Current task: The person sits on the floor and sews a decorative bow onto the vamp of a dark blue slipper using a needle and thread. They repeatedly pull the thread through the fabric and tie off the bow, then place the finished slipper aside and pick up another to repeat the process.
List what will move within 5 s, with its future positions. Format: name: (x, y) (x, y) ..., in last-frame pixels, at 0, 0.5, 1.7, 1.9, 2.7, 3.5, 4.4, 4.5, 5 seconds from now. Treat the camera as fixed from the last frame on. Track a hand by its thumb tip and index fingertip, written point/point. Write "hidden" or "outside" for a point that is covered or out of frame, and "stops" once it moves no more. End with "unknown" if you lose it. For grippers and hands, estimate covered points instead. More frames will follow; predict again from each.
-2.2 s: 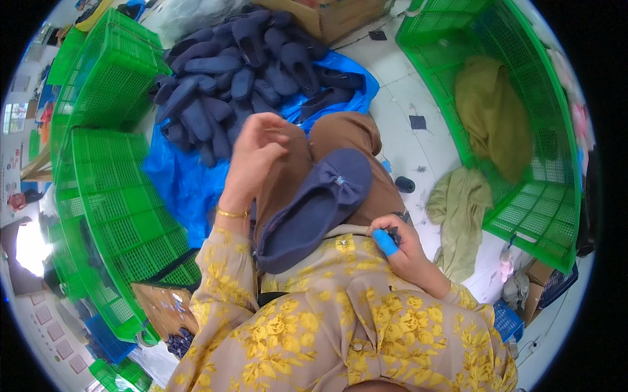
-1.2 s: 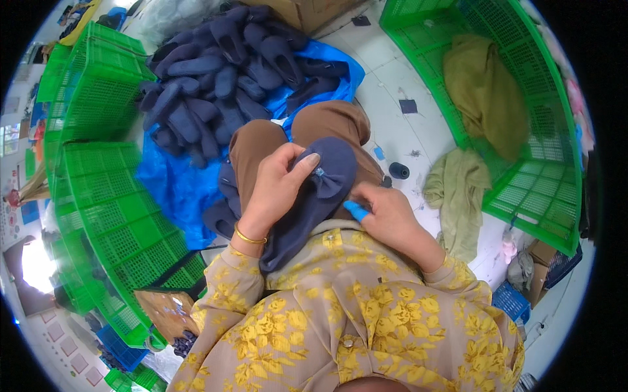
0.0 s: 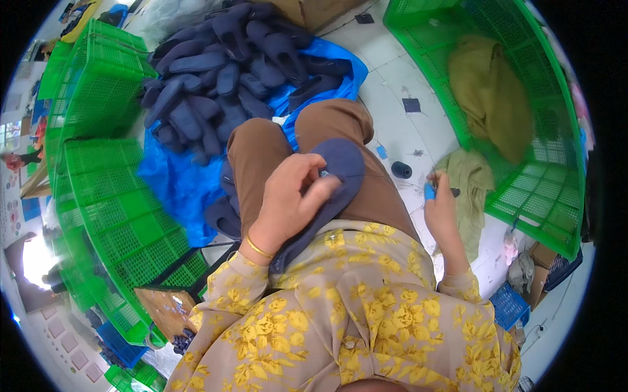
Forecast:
black thread snips: (446, 191) (373, 181) (371, 180) (370, 181) (361, 169) (582, 140) (425, 356) (426, 281) (380, 172)
sewing needle with thread: hidden (335, 184) (330, 184) (329, 185) (322, 167) hidden hidden hidden (335, 185)
left hand: (331, 177)/(320, 164) (316, 167)/(319, 169) (319, 166)/(322, 171) (318, 165)/(322, 170) (321, 168)/(327, 173) (325, 163)/(321, 169) (339, 193)/(330, 190) (332, 195)/(330, 193) (326, 192)/(328, 188)
right hand: (428, 184)/(428, 177) (347, 192)/(345, 190) (346, 197)/(338, 184) (350, 202)/(339, 185) (336, 185)/(334, 164) (574, 153)/(556, 103) (431, 377)/(413, 381) (401, 298)/(386, 296) (348, 185)/(345, 175)

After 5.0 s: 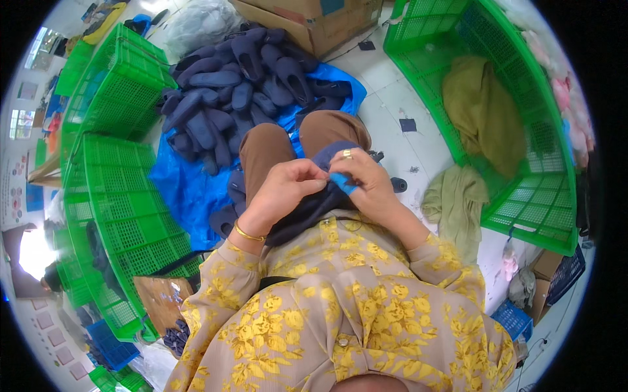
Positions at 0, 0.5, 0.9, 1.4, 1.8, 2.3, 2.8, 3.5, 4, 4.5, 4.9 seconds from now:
dark blue slipper with bow: (312, 198) (320, 191) (323, 189) (325, 187) (324, 187) (324, 188) (321, 185) stops
black thread snips: (367, 165) (442, 177) (439, 180) (532, 207) (438, 279) (373, 165) (375, 166) (417, 140) (446, 146) (481, 157) (518, 154)
sewing needle with thread: (329, 175) hidden hidden hidden hidden (335, 185) (338, 187) (401, 130) (435, 133) (407, 148) (380, 162)
left hand: (321, 183)/(324, 180) (307, 175)/(309, 174) (330, 177)/(311, 173) (329, 174)/(325, 168) (337, 189)/(329, 188) (325, 190)/(325, 186) (334, 195)/(332, 194) (334, 183)/(331, 181) (332, 180)/(328, 178) (332, 177)/(334, 173) (332, 173)/(332, 170)
right hand: (341, 176)/(337, 168) (431, 170)/(429, 166) (433, 174)/(431, 172) (544, 242)/(547, 234) (450, 314)/(437, 320) (351, 190)/(339, 182) (348, 190)/(344, 183) (405, 135)/(402, 130) (439, 139)/(437, 134) (473, 149)/(469, 141) (529, 159)/(529, 143)

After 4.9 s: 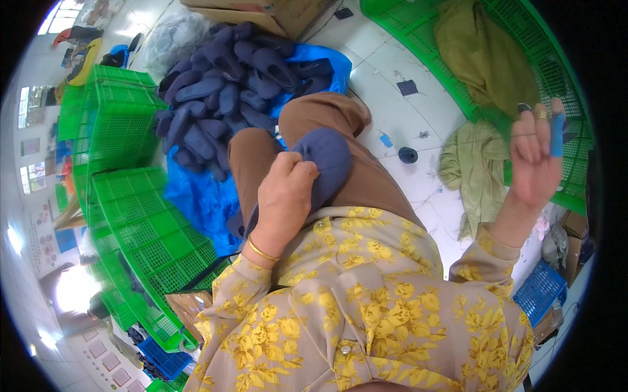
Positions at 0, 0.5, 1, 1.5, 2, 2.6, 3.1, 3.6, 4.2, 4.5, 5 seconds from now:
dark blue slipper with bow: (304, 183) (308, 189) (308, 190) (301, 188) (250, 183) hidden hidden hidden hidden hidden hidden
dark blue slipper: hidden hidden hidden hidden hidden (238, 231) (277, 212) (213, 156) (288, 172) (275, 176) (275, 176)
black thread snips: (530, 114) (362, 160) (359, 157) (349, 180) (354, 167) (366, 132) hidden hidden hidden hidden hidden
sewing needle with thread: (365, 146) (324, 178) (320, 173) hidden hidden hidden hidden hidden hidden hidden hidden
left hand: (312, 172)/(311, 169) (308, 169)/(309, 173) (304, 166)/(308, 167) (299, 152)/(296, 147) (229, 200)/(226, 196) (144, 247)/(145, 244) (291, 216)/(292, 220) (224, 170)/(220, 173) (255, 194)/(250, 183) (179, 261)/(173, 258) (179, 276)/(175, 276)
right hand: (545, 120)/(541, 98) (344, 190)/(344, 175) (341, 185)/(342, 171) (351, 196)/(340, 185) (337, 170)/(340, 168) (351, 136)/(355, 137) (355, 135)/(362, 137) (420, 105)/(419, 108) (442, 128)/(445, 119) (339, 163)/(342, 151) unknown

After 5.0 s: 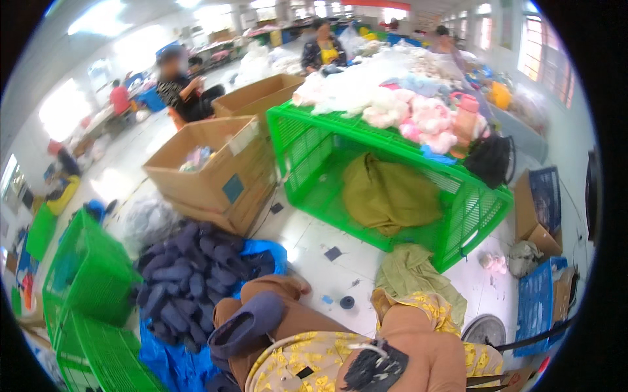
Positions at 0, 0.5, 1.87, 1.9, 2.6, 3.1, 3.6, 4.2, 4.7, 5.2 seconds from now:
small dark blue bow: hidden hidden hidden hidden (243, 362) (264, 349) (273, 367) (275, 375) stops
black thread snips: (412, 372) (309, 280) hidden hidden (277, 335) (294, 331) (298, 330) (303, 357) stops
sewing needle with thread: hidden hidden hidden hidden hidden hidden (278, 358) (278, 370) (278, 372) (284, 374)
left hand: outside outside outside outside (245, 369)/(236, 361) (264, 355)/(263, 347) (269, 372)/(267, 365) (272, 378)/(270, 375) (275, 379)/(273, 376) (280, 379)/(277, 373)
right hand: outside (324, 280)/(307, 274) (326, 253)/(316, 254) (326, 254)/(315, 255) (273, 340)/(265, 333) (283, 353)/(271, 347) (298, 352)/(279, 351) (308, 364)/(283, 365) (306, 366)/(287, 368) (310, 363)/(284, 368)

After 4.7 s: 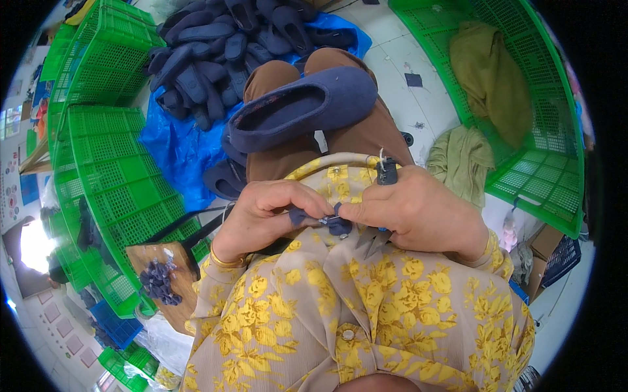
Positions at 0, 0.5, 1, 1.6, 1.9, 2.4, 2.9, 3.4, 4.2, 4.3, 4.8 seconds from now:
dark blue slipper: (304, 108) (304, 108) (304, 108) (304, 108) (304, 108) (304, 108) (304, 108) (304, 108) (316, 126) (317, 127) (319, 130)
small dark blue bow: (324, 220) (326, 218) (328, 218) (335, 210) (325, 185) (326, 158) (334, 163) (348, 144) (349, 109) (350, 114) (353, 122)
black thread snips: (386, 196) (379, 198) (377, 199) (375, 185) (374, 160) (385, 140) hidden hidden hidden hidden hidden
sewing needle with thread: (331, 217) (333, 217) (335, 215) (335, 203) hidden hidden hidden hidden hidden hidden hidden
left hand: (315, 221)/(316, 217) (323, 224)/(324, 212) (324, 220)/(328, 211) (329, 212)/(328, 204) (319, 186)/(319, 179) (327, 162)/(325, 154) (333, 163)/(332, 162) (333, 146)/(338, 141) (329, 120)/(337, 123) (329, 123)/(337, 126) (332, 126)/(337, 128)
right hand: (377, 222)/(352, 215) (377, 215)/(342, 210) (374, 216)/(339, 209) (366, 214)/(344, 202) (353, 191)/(339, 172) (354, 166)/(339, 147) (377, 182)/(374, 155) (580, 134)/(575, 121) (359, 115)/(356, 108) (359, 120)/(357, 113) (365, 131)/(366, 127)

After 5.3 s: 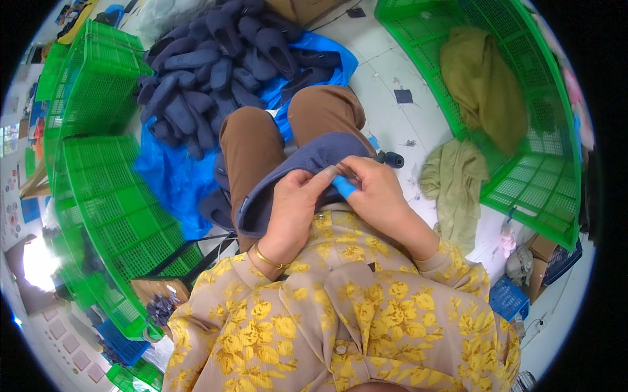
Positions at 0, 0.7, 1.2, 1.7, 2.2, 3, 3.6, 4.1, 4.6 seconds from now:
small dark blue bow: (335, 171) (321, 182) (321, 181) (321, 182) (322, 189) (331, 193) stops
black thread snips: hidden (373, 183) (366, 181) (366, 181) (362, 166) (570, 130) (378, 194) (374, 195) (362, 199)
sewing needle with thread: hidden (329, 183) (326, 182) (325, 182) hidden hidden (337, 193) (335, 193) hidden
left hand: (329, 170)/(326, 182) (316, 184)/(322, 176) (313, 185)/(320, 177) (314, 186)/(323, 177) (319, 192)/(328, 184) (330, 193)/(336, 192) (324, 196)/(333, 186) (323, 196)/(332, 185) (328, 197)/(326, 191)
right hand: (345, 182)/(345, 176) (352, 202)/(338, 184) (347, 203)/(336, 184) (343, 196)/(338, 176) (337, 181)/(331, 168) (558, 125)/(545, 103) (368, 210)/(348, 189) (366, 211)/(346, 190) (359, 211)/(350, 196)

